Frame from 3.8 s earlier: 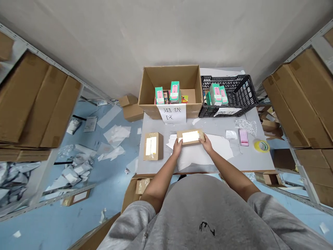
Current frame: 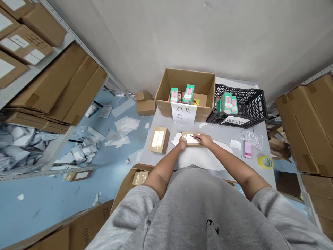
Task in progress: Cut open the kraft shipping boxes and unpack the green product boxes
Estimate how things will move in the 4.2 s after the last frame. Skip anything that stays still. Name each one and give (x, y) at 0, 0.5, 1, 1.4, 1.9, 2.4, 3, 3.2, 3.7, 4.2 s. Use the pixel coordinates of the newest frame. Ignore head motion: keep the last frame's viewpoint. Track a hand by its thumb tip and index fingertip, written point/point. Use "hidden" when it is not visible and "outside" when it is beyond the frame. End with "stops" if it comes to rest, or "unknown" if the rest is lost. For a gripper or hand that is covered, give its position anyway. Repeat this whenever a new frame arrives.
red utility knife: (197, 137) (192, 139) (199, 139) (210, 140) (211, 141) (209, 141) (207, 146) (207, 147) (207, 146) (207, 149)
left hand: (188, 140)/(184, 137) (187, 140)/(184, 138) (187, 141)/(184, 138) (186, 141)/(183, 138) (189, 140)/(187, 131) (200, 138)/(199, 132) (203, 139)/(204, 133) stops
right hand: (197, 138)/(194, 135) (194, 141)/(190, 137) (202, 141)/(198, 139) (214, 143)/(208, 139) (206, 140)/(209, 138) (205, 141)/(208, 140) (207, 142)/(206, 144) stops

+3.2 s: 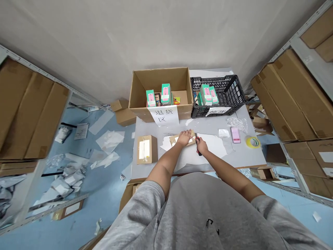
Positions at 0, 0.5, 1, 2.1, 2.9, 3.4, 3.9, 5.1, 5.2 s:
red utility knife: (198, 143) (197, 142) (197, 145) (196, 143) (200, 135) (198, 135) (198, 133) (200, 145) (201, 145)
left hand: (192, 136)/(191, 130) (192, 136)/(191, 131) (192, 136)/(192, 131) (193, 136)/(191, 131) (186, 143)/(184, 135) (189, 146)/(189, 139) (194, 147)/(190, 139) (194, 143)/(192, 140) (194, 142)/(191, 138)
right hand: (197, 139)/(196, 140) (195, 138)/(195, 140) (196, 139)/(195, 141) (195, 139)/(195, 141) (194, 138)/(198, 136) (190, 136)/(195, 136) (192, 135)/(195, 133) (198, 146)/(197, 142) (199, 145)/(198, 141)

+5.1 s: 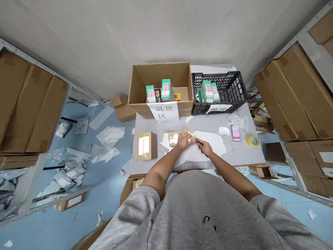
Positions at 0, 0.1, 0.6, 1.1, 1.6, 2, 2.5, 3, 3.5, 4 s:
red utility knife: (200, 143) (200, 143) (200, 138) (194, 143) (196, 134) (198, 137) (199, 135) (198, 136) (201, 134) (198, 138)
left hand: (193, 140)/(191, 138) (193, 140)/(191, 136) (188, 140)/(180, 128) (179, 132)/(169, 134) (184, 138)/(182, 131) (185, 137)/(185, 131) (186, 136)/(185, 130) (187, 135)/(185, 131) (180, 130)/(179, 130) (168, 136)/(170, 135)
right hand: (197, 144)/(197, 140) (198, 143)/(197, 139) (200, 140)/(200, 136) (186, 149)/(193, 140) (191, 137)/(194, 132) (191, 139)/(196, 135) (191, 137)/(196, 133) (195, 136)/(197, 134) (200, 139)/(201, 134) (198, 139)/(197, 133)

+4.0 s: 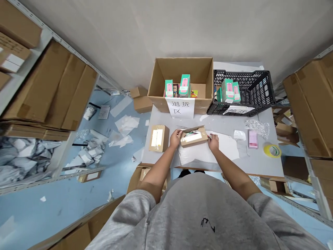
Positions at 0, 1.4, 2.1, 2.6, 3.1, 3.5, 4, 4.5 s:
red utility knife: (210, 138) (211, 139) (214, 142) (211, 147) stops
left hand: (181, 131)/(182, 131) (201, 143)/(201, 129) (202, 141)/(200, 128) (202, 139)/(200, 129) (204, 146)/(202, 139) (205, 144)/(202, 138) stops
right hand: (209, 138)/(209, 133) (210, 139)/(210, 135) (212, 139)/(211, 138) (209, 144)/(208, 140) (208, 143)/(207, 139) (208, 143)/(207, 140) stops

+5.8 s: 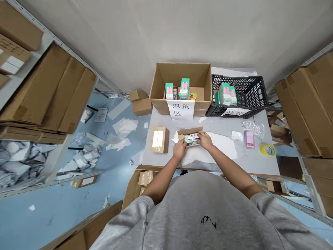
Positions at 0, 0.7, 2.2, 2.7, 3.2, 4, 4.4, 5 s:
left hand: (186, 146)/(186, 146) (185, 149)/(187, 150) (176, 138)/(174, 132) (181, 138)/(173, 132) (181, 139)/(176, 136) (179, 141)/(176, 131) (183, 137)/(179, 126) (184, 133)/(186, 130)
right hand: (197, 140)/(196, 134) (200, 145)/(201, 133) (209, 135)/(209, 131) (206, 137)/(211, 128) (204, 137)/(204, 131) (202, 142)/(201, 128) (202, 140)/(200, 127) (200, 139)/(198, 129)

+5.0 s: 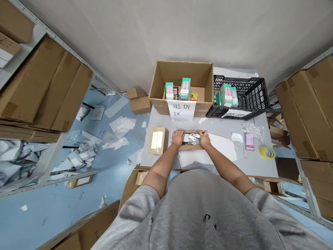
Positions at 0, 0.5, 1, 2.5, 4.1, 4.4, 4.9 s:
small kraft shipping box with white label: (191, 140) (191, 141) (193, 141) (194, 142) (199, 153) stops
green product box with pink picture: (191, 139) (191, 139) (191, 139) (182, 136) (198, 133) (197, 133) (196, 130)
left hand: (184, 134)/(185, 131) (183, 134)/(186, 130) (184, 144)/(188, 136) (176, 138)/(171, 131) (197, 128)/(194, 121) (197, 125)/(194, 117) (191, 120)/(191, 116)
right hand: (199, 140)/(198, 130) (198, 140)/(198, 130) (194, 152)/(193, 131) (199, 135)/(198, 134) (199, 120)/(198, 117) (200, 120)/(197, 116) (199, 124)/(202, 113)

